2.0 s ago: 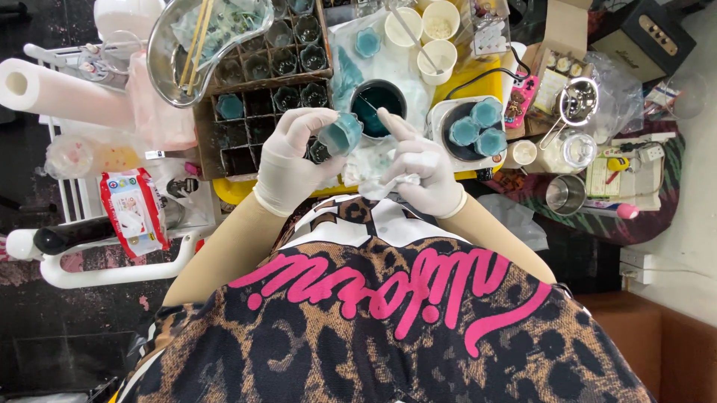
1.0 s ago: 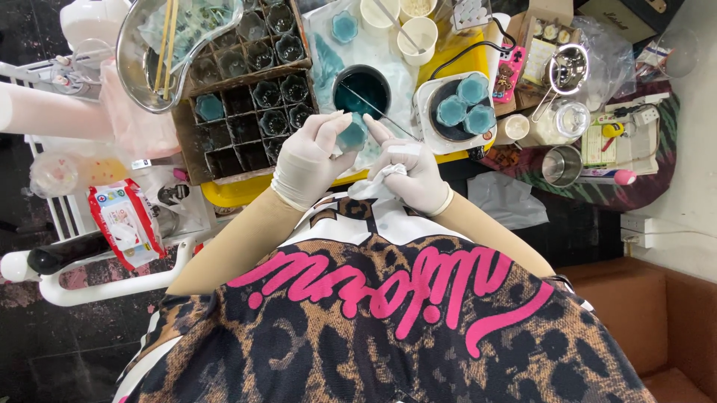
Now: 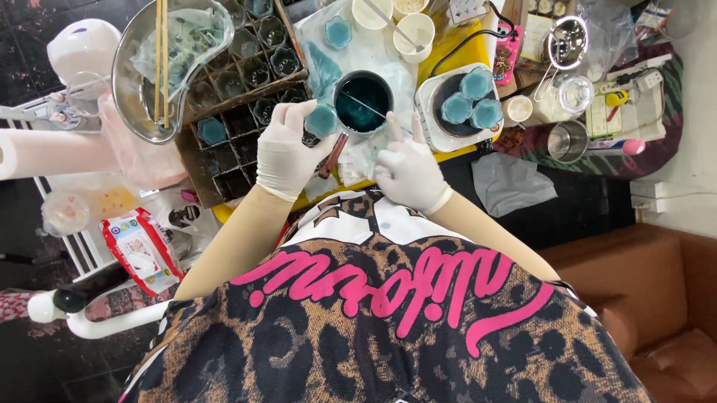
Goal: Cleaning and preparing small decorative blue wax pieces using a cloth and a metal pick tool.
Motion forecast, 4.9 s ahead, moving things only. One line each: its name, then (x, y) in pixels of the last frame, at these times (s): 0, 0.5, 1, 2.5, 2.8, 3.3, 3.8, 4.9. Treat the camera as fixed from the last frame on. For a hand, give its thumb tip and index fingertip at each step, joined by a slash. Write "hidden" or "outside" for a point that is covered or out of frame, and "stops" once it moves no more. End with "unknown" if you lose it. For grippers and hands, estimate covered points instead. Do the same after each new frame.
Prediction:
small fluted glass of blue wax: (320, 121) (326, 124) (326, 122) (312, 147) (327, 173) (343, 164) (311, 143) hidden
white wiping cloth: (379, 170) (381, 161) (386, 169) (356, 147) (362, 158) (350, 175) (353, 114) (318, 120)
left hand: (336, 134)/(312, 105) (338, 134)/(320, 109) (341, 136)/(321, 110) (314, 165)/(315, 127) (341, 187)/(336, 148) (362, 176)/(346, 141) (342, 160)/(312, 112) (303, 156)/(314, 118)
right hand: (384, 169)/(386, 172) (382, 169)/(384, 162) (391, 166)/(395, 164) (380, 161)/(357, 146) (370, 116)/(321, 120) (360, 105)/(326, 115) (379, 91)/(359, 89) (347, 165)/(320, 160)

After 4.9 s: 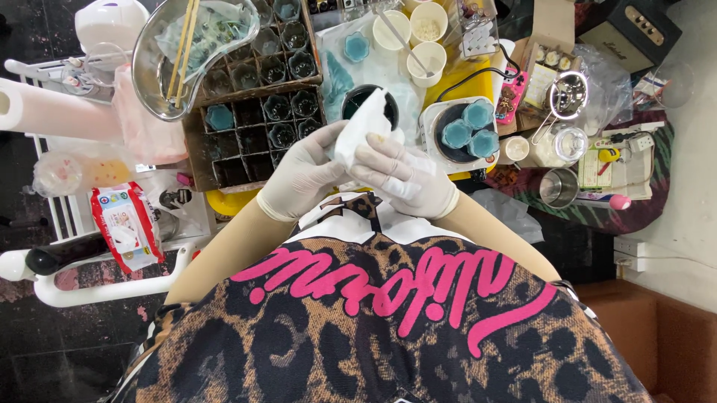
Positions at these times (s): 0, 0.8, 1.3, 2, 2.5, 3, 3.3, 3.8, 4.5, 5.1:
small fluted glass of blue wax: hidden (393, 67) (392, 74) (390, 82) stops
small fluted glass of blue wax: (220, 116) (220, 116) (220, 116) (207, 135) (213, 136) (213, 134) (214, 132) (238, 143) (338, 144) (374, 150)
white wiping cloth: (361, 129) (478, 161) (472, 158) (399, 161) (386, 169) (391, 170) (392, 167) (392, 194) (389, 211) (393, 195)
left hand: (343, 159)/(355, 127) (405, 80)/(387, 46) (399, 86)/(376, 48) (219, 140)/(196, 131) (230, 140)/(199, 131) (219, 134)/(217, 135) (230, 140)/(200, 135) (241, 150)/(230, 131) (341, 160)/(325, 128) (374, 167)/(365, 134)
right hand: (378, 176)/(357, 166) (523, 157)/(509, 127) (512, 157)/(500, 131) (432, 150)/(414, 132) (419, 159)/(401, 140) (422, 159)/(404, 141) (426, 158)/(407, 139) (409, 174)/(390, 164) (395, 201)/(379, 191) (393, 186)/(379, 183)

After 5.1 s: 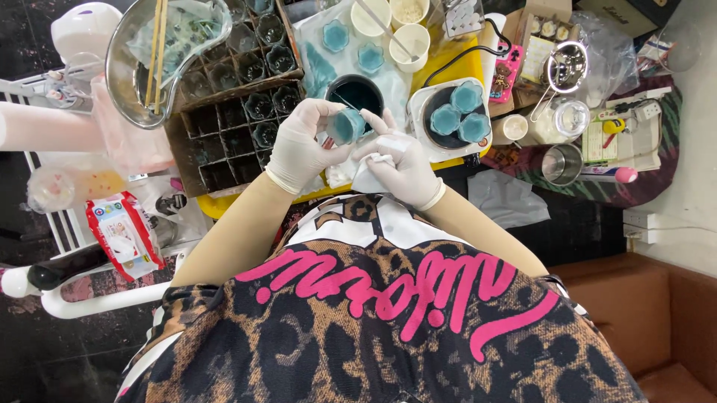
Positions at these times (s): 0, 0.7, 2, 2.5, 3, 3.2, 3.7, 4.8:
small fluted glass of blue wax: (345, 125) (338, 111) (350, 114) (353, 117) (342, 118) (346, 127) (357, 137) (334, 123)
white wiping cloth: (372, 171) (376, 172) (395, 176) (399, 176) (398, 181) (394, 186) (403, 180) (373, 169)
left hand: (352, 144)/(339, 111) (344, 128)/(326, 99) (346, 134)/(339, 97) (349, 137)/(341, 101) (346, 140)/(336, 103) (351, 144)/(339, 107) (362, 150)/(354, 123) (346, 143)/(325, 102)
right hand: (372, 162)/(357, 160) (376, 160)/(362, 163) (407, 155)/(389, 152) (429, 131)/(417, 137) (419, 155)/(408, 157) (406, 167)/(389, 167) (414, 160)/(402, 162) (374, 171)/(371, 169)

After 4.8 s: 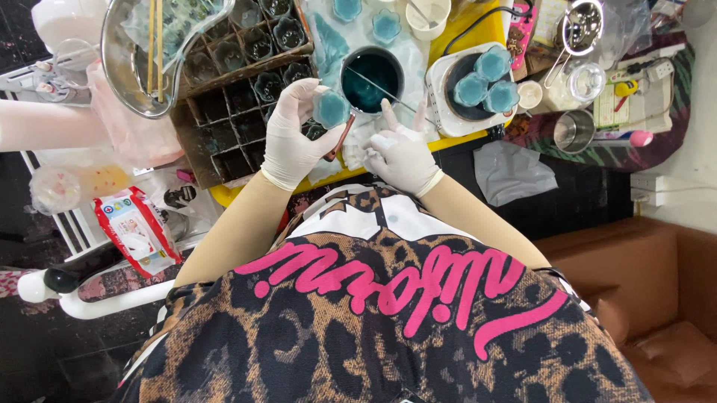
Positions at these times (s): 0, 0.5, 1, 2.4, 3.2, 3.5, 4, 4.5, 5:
small fluted glass of blue wax: (328, 107) (339, 111) (348, 120) (337, 106) (334, 104) (333, 106) (343, 112) (344, 122) (348, 115)
white wiping cloth: (373, 153) (385, 154) (395, 157) (384, 160) (388, 155) (390, 157) (390, 109) (346, 101) (376, 119)
left hand: (342, 128)/(318, 85) (352, 130)/(331, 86) (353, 138)/(354, 102) (339, 124)/(315, 66) (336, 121)/(312, 66) (335, 122)/(315, 68) (338, 132)/(337, 92) (343, 135)/(342, 97) (349, 138)/(343, 95)
right hand: (374, 155)/(371, 153) (386, 158)/(390, 153) (399, 150)/(390, 146) (385, 161)/(384, 160) (387, 156)/(386, 149) (390, 156)/(390, 153) (411, 90)/(407, 70) (373, 135)/(339, 105) (399, 74)/(364, 64)

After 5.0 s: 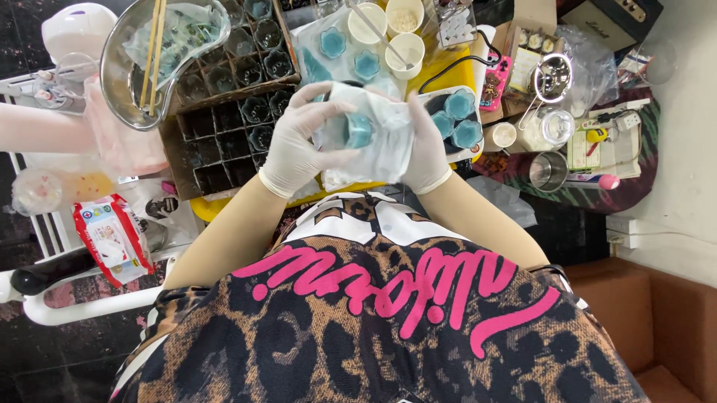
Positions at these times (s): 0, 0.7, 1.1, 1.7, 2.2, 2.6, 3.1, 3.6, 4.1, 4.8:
small fluted glass of blue wax: (354, 130) (360, 137) (340, 127) (310, 112) (330, 137) (331, 133) (291, 101) (298, 108) (311, 148) (326, 62)
white wiping cloth: (379, 137) (373, 157) (319, 102) (346, 108) (338, 128) (354, 158) (346, 95) (308, 94) (322, 145) (391, 145)
left hand: (353, 152)/(351, 112) (361, 160)/(361, 123) (335, 131)/(331, 105) (303, 120)/(300, 99) (340, 155)/(329, 121) (334, 152)/(324, 120) (280, 101)/(278, 90) (304, 122)/(297, 102) (314, 163)/(308, 134) (340, 74)/(323, 44)
right hand: (403, 97)/(371, 87) (380, 102)/(365, 120) (341, 144)/(323, 111) (356, 118)/(357, 96) (355, 104)/(321, 98) (355, 103)/(334, 122) (367, 95)/(368, 66) (315, 141)/(309, 93) (316, 178)/(312, 142) (410, 135)/(418, 123)

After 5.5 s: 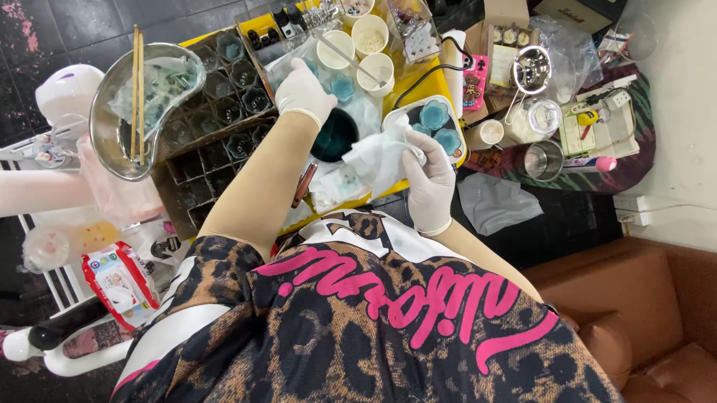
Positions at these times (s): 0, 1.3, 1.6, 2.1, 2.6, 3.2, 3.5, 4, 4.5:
white wiping cloth: (381, 158) (284, 214) (234, 255) (235, 246) (337, 312) (337, 312) (337, 312) hidden hidden
thin metal pick: hidden hidden hidden hidden hidden hidden hidden (389, 229) (382, 252)
left hand: (333, 99)/(298, 69) (279, 249)/(267, 228) (225, 290)/(224, 281) (247, 273)/(232, 262) (287, 292)/(276, 286) (432, 249)/(430, 240) (393, 240)/(387, 237) (384, 239)/(375, 237) (376, 246)/(368, 243)
right hand: (405, 156)/(408, 137) (276, 208)/(269, 172) (292, 214)/(279, 171) (317, 218)/(308, 179) (408, 220)/(405, 206) (483, 229)/(482, 222) (453, 235)/(452, 234) (402, 257)/(402, 259) (392, 264)/(390, 263)

